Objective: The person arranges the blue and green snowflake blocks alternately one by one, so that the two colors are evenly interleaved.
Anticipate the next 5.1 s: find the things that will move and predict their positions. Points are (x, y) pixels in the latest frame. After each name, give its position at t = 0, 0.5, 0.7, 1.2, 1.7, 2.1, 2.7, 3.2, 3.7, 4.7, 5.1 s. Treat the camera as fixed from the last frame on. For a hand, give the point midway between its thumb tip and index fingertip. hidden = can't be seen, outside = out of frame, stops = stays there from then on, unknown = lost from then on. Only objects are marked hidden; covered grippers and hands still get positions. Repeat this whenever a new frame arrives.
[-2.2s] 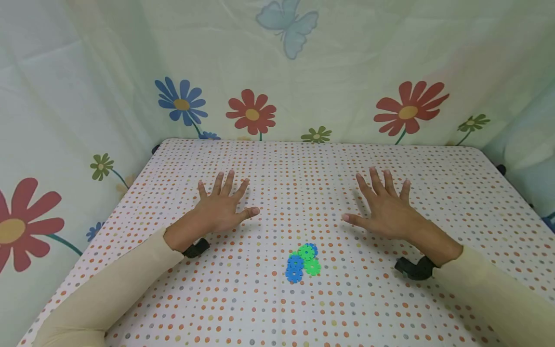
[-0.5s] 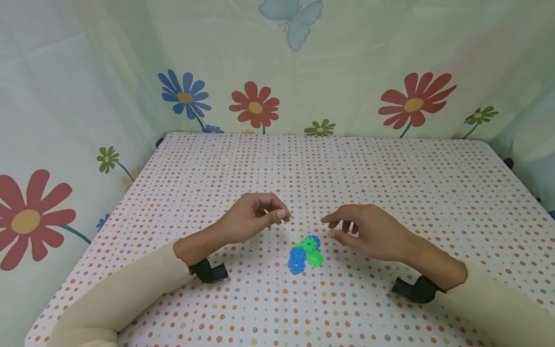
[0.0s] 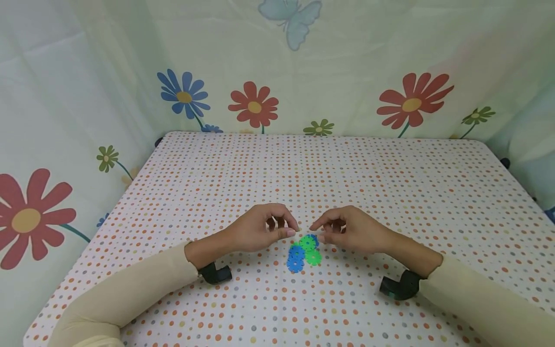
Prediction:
left hand: (307, 232) (309, 243) (311, 248) (307, 250) (308, 254) (308, 254) (307, 254) (310, 254) (308, 252) (302, 253) (300, 248)
right hand: (328, 235) (322, 238) (321, 239) (321, 240) (320, 244) stops

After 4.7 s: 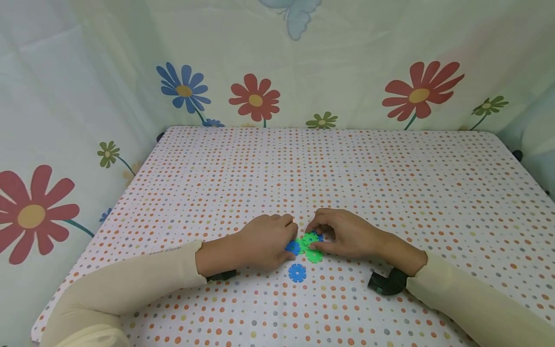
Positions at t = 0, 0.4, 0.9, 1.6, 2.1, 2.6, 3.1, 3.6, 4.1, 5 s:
blue snowflake block: (293, 248) (293, 244) (288, 238) (289, 231) (279, 191) (259, 166) (254, 166) (254, 175) stops
green snowflake block: (310, 240) (311, 239) (312, 233) (310, 229) (309, 197) (290, 154) (269, 157) (268, 172) stops
left hand: (304, 249) (303, 244) (302, 240) (303, 231) (291, 191) (271, 166) (266, 164) (267, 173) stops
right hand: (321, 241) (320, 241) (322, 235) (322, 229) (322, 196) (304, 152) (283, 154) (281, 170) (281, 174) (281, 175)

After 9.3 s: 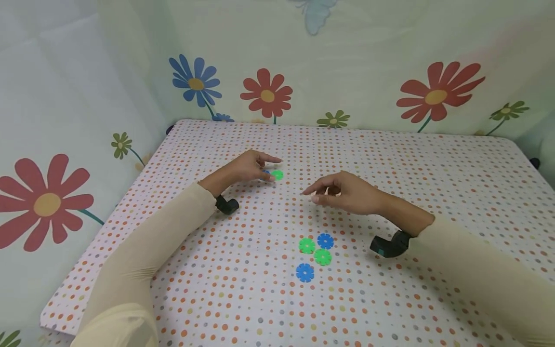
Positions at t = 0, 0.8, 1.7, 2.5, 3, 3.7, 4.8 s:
right hand: (321, 198) (342, 239) (338, 242) stops

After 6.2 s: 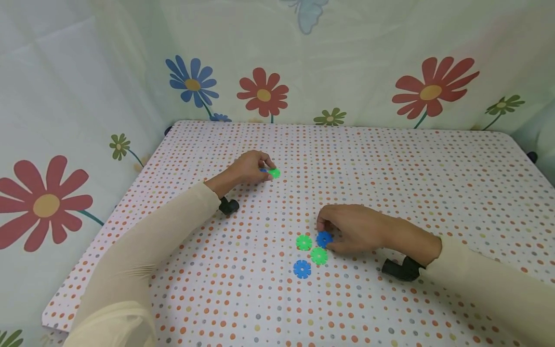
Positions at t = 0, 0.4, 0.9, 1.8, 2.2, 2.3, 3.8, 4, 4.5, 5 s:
blue snowflake block: (324, 239) (322, 241) (321, 243) (321, 242) (321, 243) (321, 241) (291, 167) (288, 166) stops
right hand: (335, 240) (333, 242) (332, 243) (332, 245) (332, 245) (331, 244) (304, 169) (301, 168) stops

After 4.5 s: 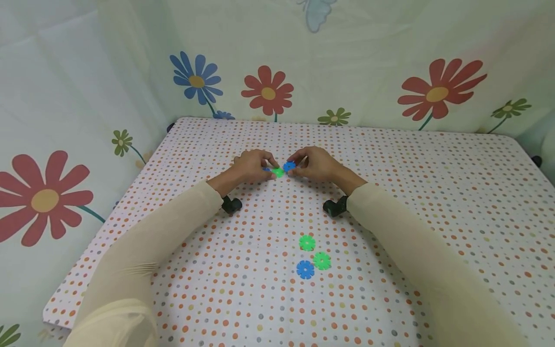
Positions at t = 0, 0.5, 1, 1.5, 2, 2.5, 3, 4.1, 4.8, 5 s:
left hand: (289, 172) (289, 171) (289, 171) (288, 172) (289, 172) (289, 171) (289, 171) (302, 171) stops
right hand: (302, 167) (301, 170) (301, 172) (301, 172) (301, 171) (304, 172) (312, 214) (320, 243) stops

